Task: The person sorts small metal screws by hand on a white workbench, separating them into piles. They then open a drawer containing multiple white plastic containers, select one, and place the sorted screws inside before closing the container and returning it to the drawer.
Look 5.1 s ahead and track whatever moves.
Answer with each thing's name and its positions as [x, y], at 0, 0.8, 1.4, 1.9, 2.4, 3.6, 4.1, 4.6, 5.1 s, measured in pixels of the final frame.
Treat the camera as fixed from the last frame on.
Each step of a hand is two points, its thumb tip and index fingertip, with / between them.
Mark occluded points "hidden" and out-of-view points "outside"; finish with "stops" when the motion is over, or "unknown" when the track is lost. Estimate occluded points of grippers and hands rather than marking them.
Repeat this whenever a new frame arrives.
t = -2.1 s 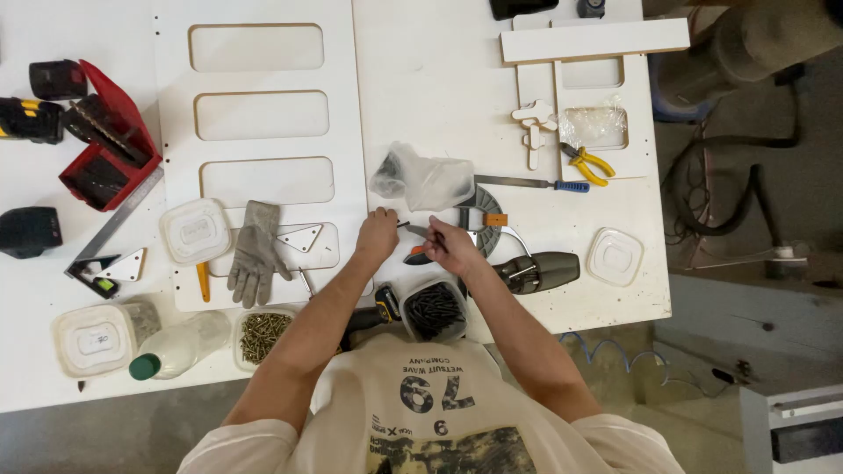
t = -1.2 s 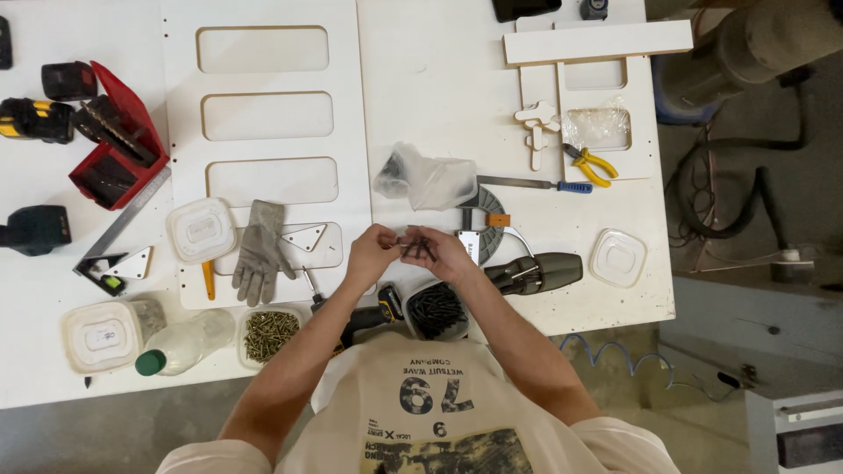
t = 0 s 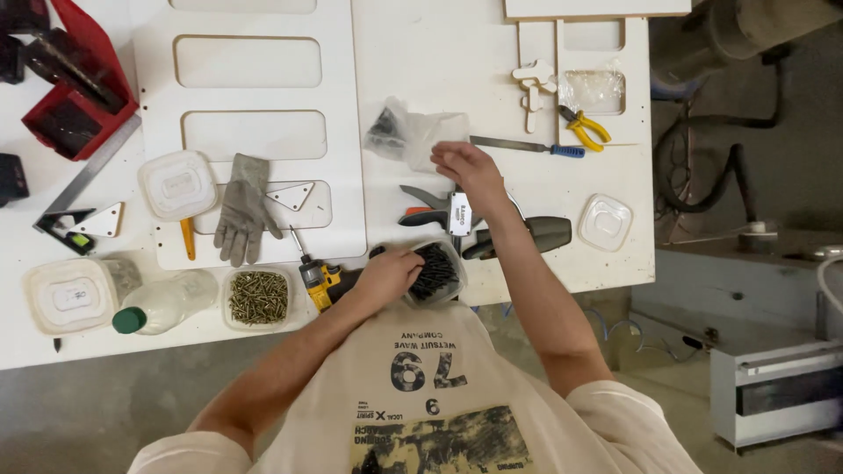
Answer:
handful of black screws: hidden hidden [410, 253] [393, 256] [396, 244] [394, 237] [392, 244] [397, 242] [407, 234]
left hand: [419, 265]/[423, 261] [446, 280]/[448, 279] [409, 252]/[404, 240] [397, 239]/[401, 231] [396, 229]/[402, 230] [387, 228]/[393, 223] [396, 238]/[392, 235] [402, 238]/[400, 231] [396, 230]/[399, 221]
right hand: [446, 154]/[439, 146] [469, 259]/[461, 255] [426, 248]/[413, 240] [401, 252]/[406, 236] [411, 234]/[409, 228] [401, 238]/[399, 228] [394, 254]/[394, 236] [401, 242]/[398, 239] [424, 221]/[417, 224]

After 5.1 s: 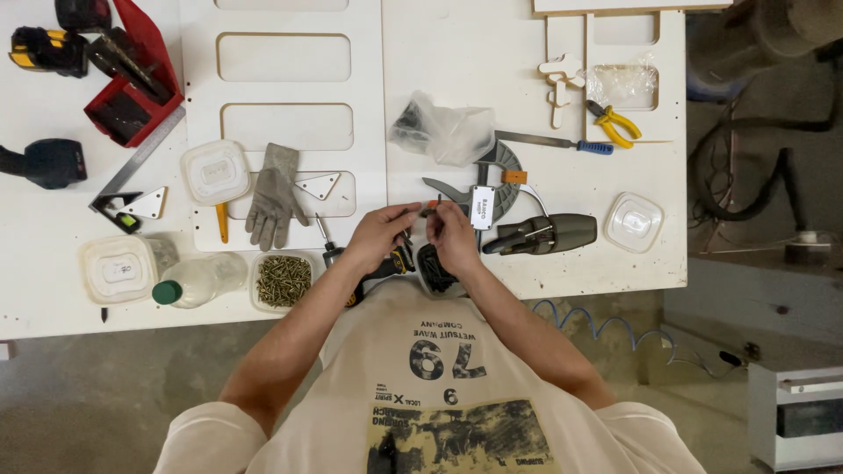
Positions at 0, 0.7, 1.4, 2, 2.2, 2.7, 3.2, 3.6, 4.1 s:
handful of black screws: hidden hidden hidden [401, 219] [411, 218] [419, 222] [422, 227] [426, 227] [492, 226]
left hand: [413, 215]/[417, 207] [432, 205]/[438, 200] [386, 208]/[398, 215] [396, 196]/[409, 203] [407, 201]/[420, 206] [417, 200]/[416, 196] [424, 213]/[415, 211] [401, 185]/[411, 182] [459, 261]/[464, 265]
right hand: [441, 208]/[434, 211] [446, 211]/[429, 209] [442, 121]/[439, 117] [399, 234]/[403, 212] [422, 213]/[420, 210] [429, 210]/[416, 205] [427, 208]/[412, 210] [431, 203]/[408, 216] [495, 202]/[481, 225]

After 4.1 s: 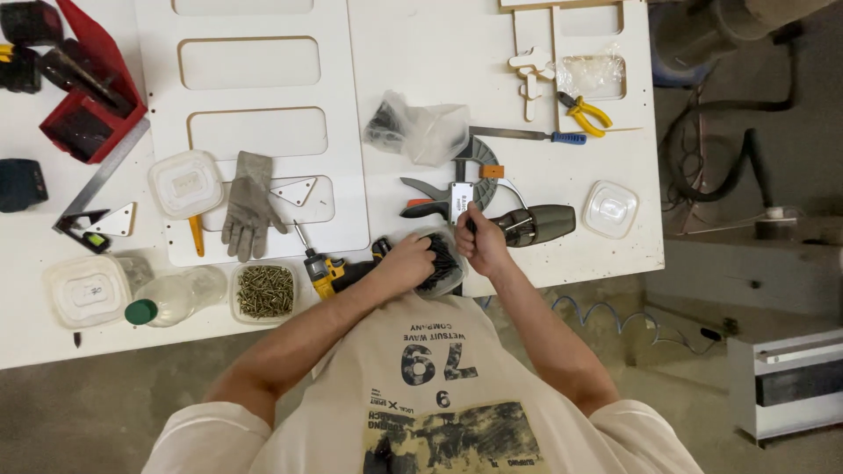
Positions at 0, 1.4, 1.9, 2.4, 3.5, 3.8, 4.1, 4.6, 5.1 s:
handful of black screws: hidden hidden hidden hidden [406, 224] [421, 222] [438, 228] [437, 226] [434, 232]
single black screw: hidden hidden hidden hidden [372, 170] [372, 170] [379, 184] [391, 207] [402, 229]
left hand: [440, 262]/[445, 265] [381, 239]/[382, 234] [443, 269]/[447, 262] [444, 270]/[447, 262] [360, 210]/[364, 198] [365, 196]/[370, 188] [375, 170]/[376, 169] [380, 187]/[383, 188] [407, 228]/[405, 224]
right hand: [472, 201]/[459, 225] [436, 126]/[427, 121] [469, 245]/[463, 246] [465, 245]/[460, 247] [416, 201]/[388, 204] [437, 201]/[407, 202] [458, 208]/[425, 205] [458, 208]/[425, 204] [452, 212]/[422, 209]

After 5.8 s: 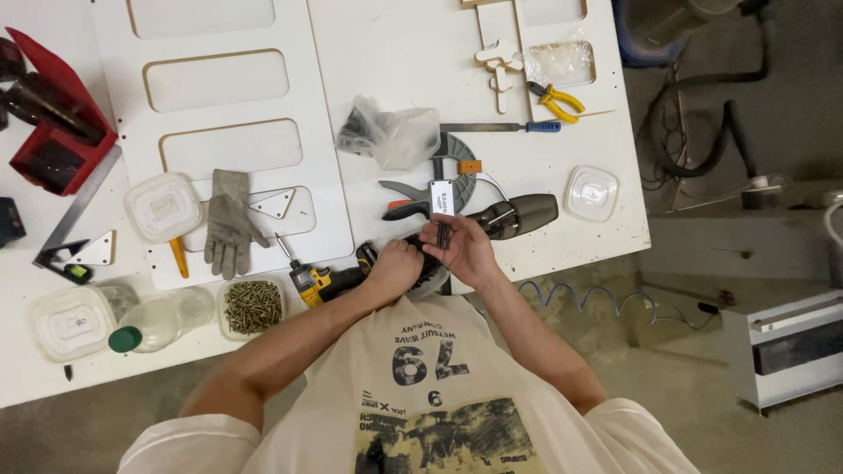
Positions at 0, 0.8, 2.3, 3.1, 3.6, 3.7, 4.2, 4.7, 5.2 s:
white square plastic lid: [163, 207] [163, 207] [163, 207] [196, 220] [214, 226] stops
handful of black screws: [443, 234] [428, 244] hidden hidden hidden hidden hidden hidden hidden
left hand: [419, 260]/[414, 261] [416, 241]/[418, 233] [246, 273]/[246, 269] [248, 244]/[219, 228] [140, 394]/[139, 393] [153, 391]/[159, 393] [51, 356]/[50, 349] [41, 350]/[48, 340] [38, 356]/[45, 346]
right hand: [460, 216]/[434, 217] [448, 225]/[420, 224] [451, 268]/[453, 268] [450, 284]/[455, 290] [446, 281]/[453, 289] [448, 280]/[450, 290] [437, 318]/[439, 328] [408, 359]/[410, 364] [405, 358]/[409, 364]

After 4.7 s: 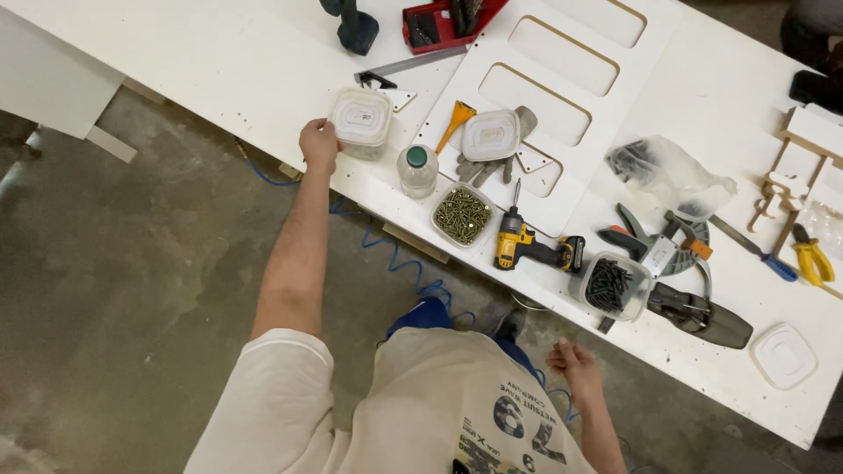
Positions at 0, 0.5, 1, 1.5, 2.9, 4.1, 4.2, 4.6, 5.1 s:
white square plastic lid with label: [360, 115] [359, 116] [357, 152] [355, 180] [488, 288] [611, 288] [611, 287] [610, 287] [602, 285]
clear tub of silver metal fittings: [361, 129] [360, 130] [361, 160] [360, 187] [352, 148] stops
left hand: [326, 122]/[328, 121] [327, 124]/[327, 122] [340, 177]/[331, 168] [352, 212]/[326, 183] [368, 233]/[359, 224] [597, 290]/[584, 269] [594, 290]/[581, 273] [583, 289]/[575, 286] [638, 253]/[603, 256]
right hand: [561, 342]/[551, 350] [558, 340]/[549, 349] [502, 316]/[504, 324] [364, 194]/[387, 198] [512, 295]/[514, 293] [630, 307]/[625, 307] [627, 311]/[626, 308] [632, 309]/[635, 319] [634, 260]/[627, 272]

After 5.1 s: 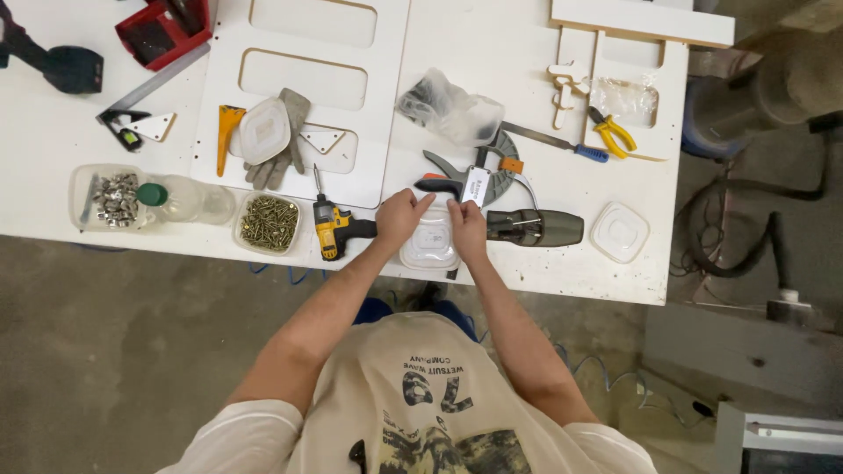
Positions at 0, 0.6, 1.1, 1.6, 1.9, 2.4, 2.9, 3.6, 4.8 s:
white square plastic lid: [263, 130] [263, 130] [267, 131] [272, 130] [280, 141] stops
white square plastic lid: [619, 232] [619, 232] [619, 232] [624, 237] [631, 225] [575, 229] [522, 296] [517, 305] [493, 291]
left hand: [436, 197]/[414, 210] [437, 202]/[417, 206] [253, 153]/[267, 165] [265, 151]/[265, 150] [273, 156]/[271, 149] [267, 161]/[264, 159] [273, 159]/[271, 156] [273, 159]/[272, 156] [290, 166]/[252, 167]
right hand: [451, 200]/[456, 212] [450, 202]/[452, 212] [547, 224]/[546, 228] [605, 256]/[604, 255] [641, 260]/[645, 250] [611, 253]/[604, 235] [545, 265]/[535, 266] [532, 268]/[525, 272] [513, 261]/[506, 260]

